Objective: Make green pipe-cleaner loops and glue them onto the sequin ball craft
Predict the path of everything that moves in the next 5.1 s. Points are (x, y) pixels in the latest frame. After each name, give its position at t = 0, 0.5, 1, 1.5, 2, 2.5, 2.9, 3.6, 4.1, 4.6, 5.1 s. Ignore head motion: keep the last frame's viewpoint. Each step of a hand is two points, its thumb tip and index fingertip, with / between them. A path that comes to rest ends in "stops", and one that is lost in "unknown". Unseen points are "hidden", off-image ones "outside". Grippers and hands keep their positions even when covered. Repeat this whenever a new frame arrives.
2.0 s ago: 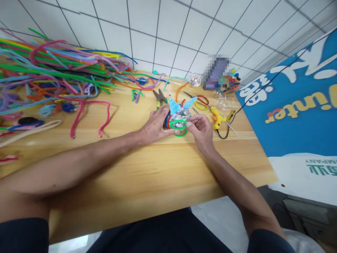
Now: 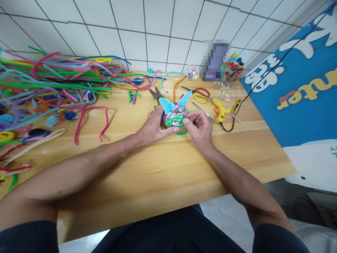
green pipe-cleaner loop: (175, 122) (176, 121) (174, 123) (171, 124) (170, 125) (169, 125) (169, 125) (169, 120) stops
yellow hot glue gun: (221, 110) (221, 110) (221, 110) (221, 110) (221, 110) (223, 109) (227, 105) (208, 113) (206, 119) stops
left hand: (178, 129)/(172, 111) (174, 119)/(171, 112) (177, 124)/(171, 110) (175, 124)/(169, 112) (174, 124)/(169, 114) (173, 125)/(170, 113) (173, 124)/(170, 111) (173, 119)/(169, 110) stops
right hand: (183, 119)/(187, 117) (182, 119)/(186, 118) (182, 119)/(186, 117) (205, 105)/(203, 108) (234, 99)/(238, 95) (215, 110)/(224, 117) (224, 112)/(229, 112) (201, 120)/(199, 125) (198, 124)/(198, 128) (195, 125)/(198, 128) (195, 125)/(197, 128)

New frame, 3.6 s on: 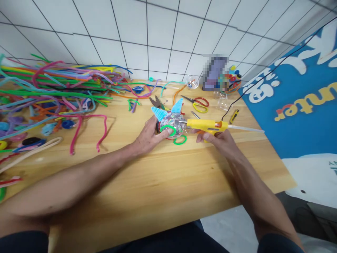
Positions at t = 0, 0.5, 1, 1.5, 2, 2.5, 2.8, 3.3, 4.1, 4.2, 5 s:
yellow hot glue gun: (207, 126) (206, 130) stops
right hand: (201, 133)/(199, 137) (197, 136)/(197, 139) (194, 137)/(197, 139) stops

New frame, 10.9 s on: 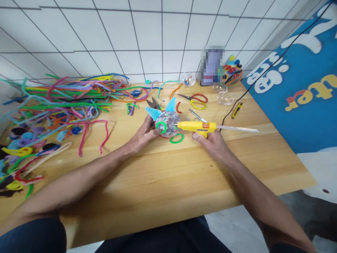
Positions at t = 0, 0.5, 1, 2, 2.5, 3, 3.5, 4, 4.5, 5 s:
left hand: (162, 130)/(164, 113) (166, 122)/(163, 114) (167, 124)/(164, 117) (168, 124)/(163, 119) (167, 124)/(163, 117) (167, 124)/(162, 117) (165, 124)/(161, 117) stops

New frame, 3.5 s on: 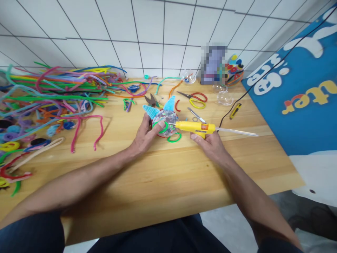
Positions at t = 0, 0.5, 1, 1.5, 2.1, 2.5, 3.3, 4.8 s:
yellow hot glue gun: (196, 128) (196, 128) (195, 129) (196, 128) (195, 128) (195, 128) (194, 129) (229, 112)
right hand: (188, 134)/(188, 134) (187, 135)/(186, 137) (186, 135)/(187, 138) (187, 135)/(190, 140) (187, 134)/(192, 142) (187, 135)/(196, 143) (187, 135)/(189, 140) (219, 117)/(225, 119)

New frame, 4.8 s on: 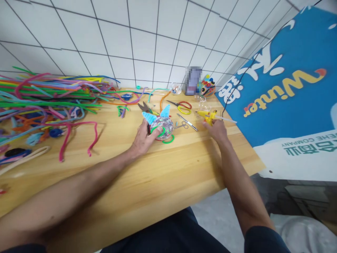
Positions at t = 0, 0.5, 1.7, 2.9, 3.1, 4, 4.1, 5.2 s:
small silver scissors: (182, 126) (182, 126) (182, 126) (182, 126) (182, 126) (182, 129) (183, 131) (191, 137)
left hand: (161, 128)/(156, 124) (161, 128)/(156, 123) (161, 127)/(158, 122) (161, 136)/(166, 129) stops
right hand: (202, 121)/(206, 122) (163, 133)/(173, 117) (165, 134)/(171, 120) (162, 132)/(168, 119) (180, 120)/(178, 116) (185, 130)/(182, 130) (184, 130)/(183, 132) (186, 136)/(184, 136)

